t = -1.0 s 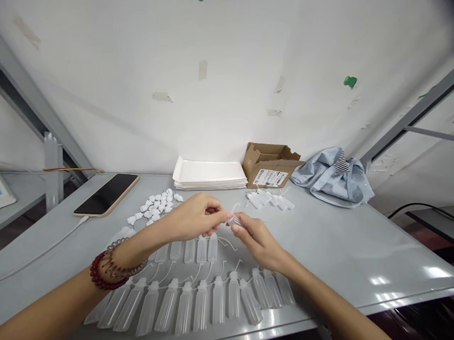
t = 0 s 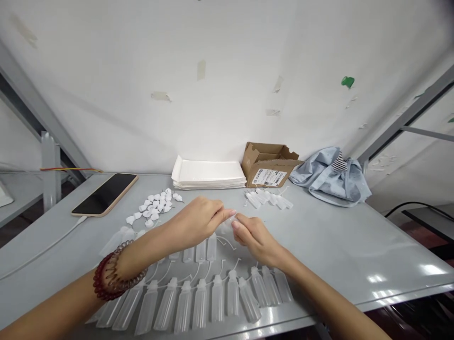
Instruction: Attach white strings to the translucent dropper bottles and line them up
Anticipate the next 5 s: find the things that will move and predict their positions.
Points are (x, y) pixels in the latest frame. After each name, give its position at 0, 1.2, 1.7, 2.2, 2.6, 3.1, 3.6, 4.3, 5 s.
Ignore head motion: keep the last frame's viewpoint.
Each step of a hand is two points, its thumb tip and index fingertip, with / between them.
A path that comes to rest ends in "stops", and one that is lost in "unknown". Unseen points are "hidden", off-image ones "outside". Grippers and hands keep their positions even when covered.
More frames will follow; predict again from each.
translucent dropper bottle: (231, 220) (252, 199) stops
translucent dropper bottle: (211, 247) (211, 247) (211, 247) (212, 248) (220, 229) (225, 219) (224, 220) (220, 218) (222, 225)
white dropper cap: hidden hidden hidden hidden hidden (220, 199) (222, 203) (218, 207) (219, 218)
left hand: (233, 209)/(212, 224) (168, 201)/(167, 202) (172, 219)/(168, 215) (179, 210)/(174, 214) (195, 207)/(196, 210) (224, 196)/(223, 193) (226, 197)/(224, 197) (222, 204)/(222, 210) (220, 212)/(223, 217)
right hand: (232, 222)/(241, 237) (250, 200)/(255, 207) (212, 258)/(213, 231) (212, 267)/(208, 235) (224, 243)/(216, 218) (225, 233)/(223, 203) (226, 234)/(223, 206) (232, 228)/(216, 226) (229, 237)/(227, 240)

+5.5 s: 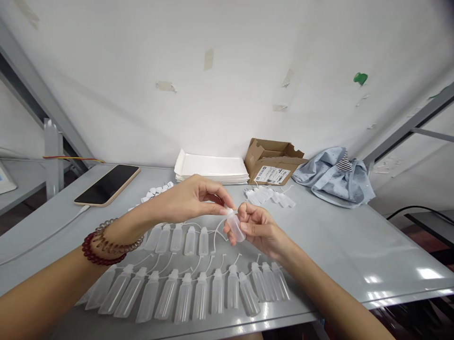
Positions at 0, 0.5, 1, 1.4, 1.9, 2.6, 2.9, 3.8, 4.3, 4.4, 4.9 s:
translucent dropper bottle: (236, 227) (234, 223) (235, 226) (230, 220) (229, 219) (234, 220) (235, 218) (235, 218) (238, 214) stops
left hand: (229, 211)/(234, 212) (232, 211)/(233, 211) (228, 213)/(233, 215) (230, 207)/(221, 213) (229, 216)/(226, 222) (236, 219)/(228, 223) (236, 208)/(217, 226) (232, 214)/(224, 222) (237, 208)/(216, 227) (236, 210)/(217, 227) (232, 206)/(212, 217)
right hand: (241, 226)/(245, 222) (241, 226)/(227, 214) (240, 226)/(226, 214) (235, 224)/(225, 214) (236, 223)/(230, 210) (240, 219)/(247, 214) (239, 218)/(250, 219) (239, 218)/(250, 216) (239, 219)/(243, 227) (241, 218)/(247, 227) (235, 218)/(237, 212)

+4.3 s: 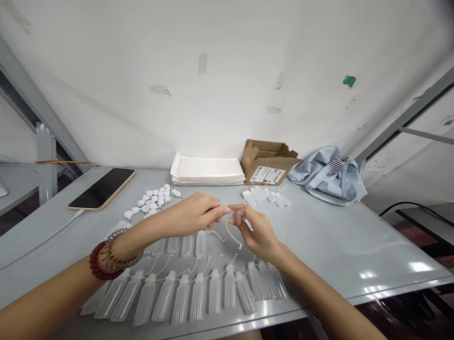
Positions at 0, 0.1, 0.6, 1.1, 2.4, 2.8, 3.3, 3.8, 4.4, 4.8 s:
translucent dropper bottle: (232, 214) (234, 214) (234, 213) (250, 198) (247, 202) stops
translucent dropper bottle: (200, 245) (200, 245) (200, 245) (200, 245) (198, 244) (201, 246) (199, 247) (199, 236) (205, 226) (208, 228)
white dropper cap: hidden hidden hidden hidden hidden (191, 219) (195, 230) (194, 223) (198, 222) (200, 222)
left hand: (232, 209)/(212, 227) (231, 210)/(213, 228) (227, 207)/(208, 218) unknown
right hand: (235, 219)/(239, 227) (236, 218)/(242, 226) (231, 218)/(233, 212) (252, 203)/(254, 208) (198, 258)/(194, 235) (206, 263)/(193, 240) (205, 261)/(196, 245) (209, 251)/(196, 227) (210, 232)/(201, 220) (206, 235)/(207, 224)

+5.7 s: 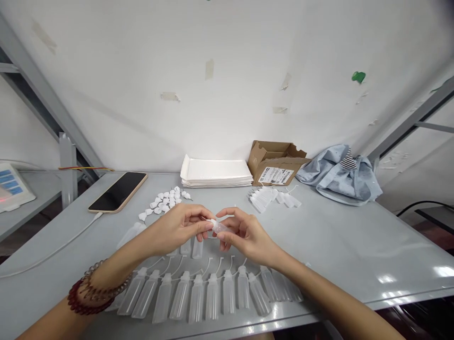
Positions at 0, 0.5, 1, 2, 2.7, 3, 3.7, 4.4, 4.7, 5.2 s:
translucent dropper bottle: (222, 230) (223, 231) (223, 226) (230, 238) (237, 213) (246, 208) (250, 213) stops
translucent dropper bottle: (294, 291) (294, 291) (294, 291) (294, 291) (294, 291) (294, 291) (294, 291) (298, 281) (295, 281) (261, 233)
white dropper cap: (214, 224) (214, 228) (215, 230) (219, 233) (229, 206) (241, 203) (244, 206) stops
white dropper cap: hidden hidden hidden hidden hidden hidden (166, 199) (206, 212) (218, 217) (224, 230)
left hand: (216, 224)/(216, 230) (216, 225)/(206, 241) (218, 220)/(207, 238) (220, 229)/(211, 246) (183, 206)/(180, 212) (148, 214)/(135, 215) (169, 200)/(165, 200) (212, 213)/(211, 212) (222, 220)/(225, 219) (230, 233)/(226, 231)
right hand: (218, 235)/(216, 219) (218, 237)/(232, 231) (222, 232)/(237, 236) (223, 230)/(223, 250) (233, 214)/(241, 229) (245, 208)/(252, 216) (251, 222)/(261, 232) (291, 274)/(283, 271) (288, 272)/(282, 272) (253, 231)/(246, 225)

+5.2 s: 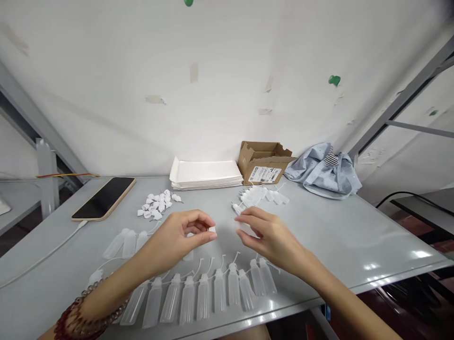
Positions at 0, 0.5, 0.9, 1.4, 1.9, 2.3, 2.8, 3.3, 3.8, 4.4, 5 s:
translucent dropper bottle: (245, 230) (213, 228) (217, 228) (214, 229) (213, 232) (213, 232) (212, 225) (210, 226) (213, 230) (220, 227) (250, 203)
white dropper cap: (212, 230) (207, 225) (209, 228) (208, 226) (206, 230) (207, 230) (201, 221) (200, 225) (205, 224) (210, 223) (243, 197)
left hand: (218, 232)/(214, 231) (211, 224)/(211, 228) (212, 230)/(214, 233) (211, 227)/(213, 226) (206, 230)/(213, 230) (209, 226)/(202, 243) (206, 222)/(204, 228) (204, 219)/(198, 235) (208, 224)/(194, 247) (197, 221)/(197, 218) (159, 214)/(154, 223)
right hand: (241, 229)/(235, 223) (215, 231)/(204, 222) (218, 232)/(207, 213) (212, 231)/(210, 219) (210, 229)/(212, 221) (209, 233)/(212, 224) (210, 235)/(211, 226) (213, 233)/(210, 227) (213, 236)/(208, 232) (220, 222)/(225, 240) (251, 197)/(257, 204)

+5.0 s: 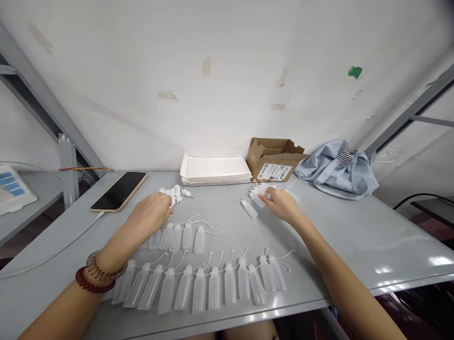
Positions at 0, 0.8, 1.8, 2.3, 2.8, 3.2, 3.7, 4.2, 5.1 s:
translucent dropper bottle: (278, 273) (278, 273) (284, 267) (225, 225) (215, 235) (216, 230) (219, 232) (219, 230) (222, 226)
white dropper cap: hidden hidden (185, 205) (204, 208) (210, 223) (208, 225) (210, 225) stops
right hand: (261, 194)/(266, 201) (271, 244)/(271, 246) (284, 284)/(270, 249) (224, 244)/(216, 211) (222, 255)/(211, 225) (224, 242)/(210, 225) (225, 236)/(214, 239) (224, 237)/(212, 233) (227, 232)/(216, 225)

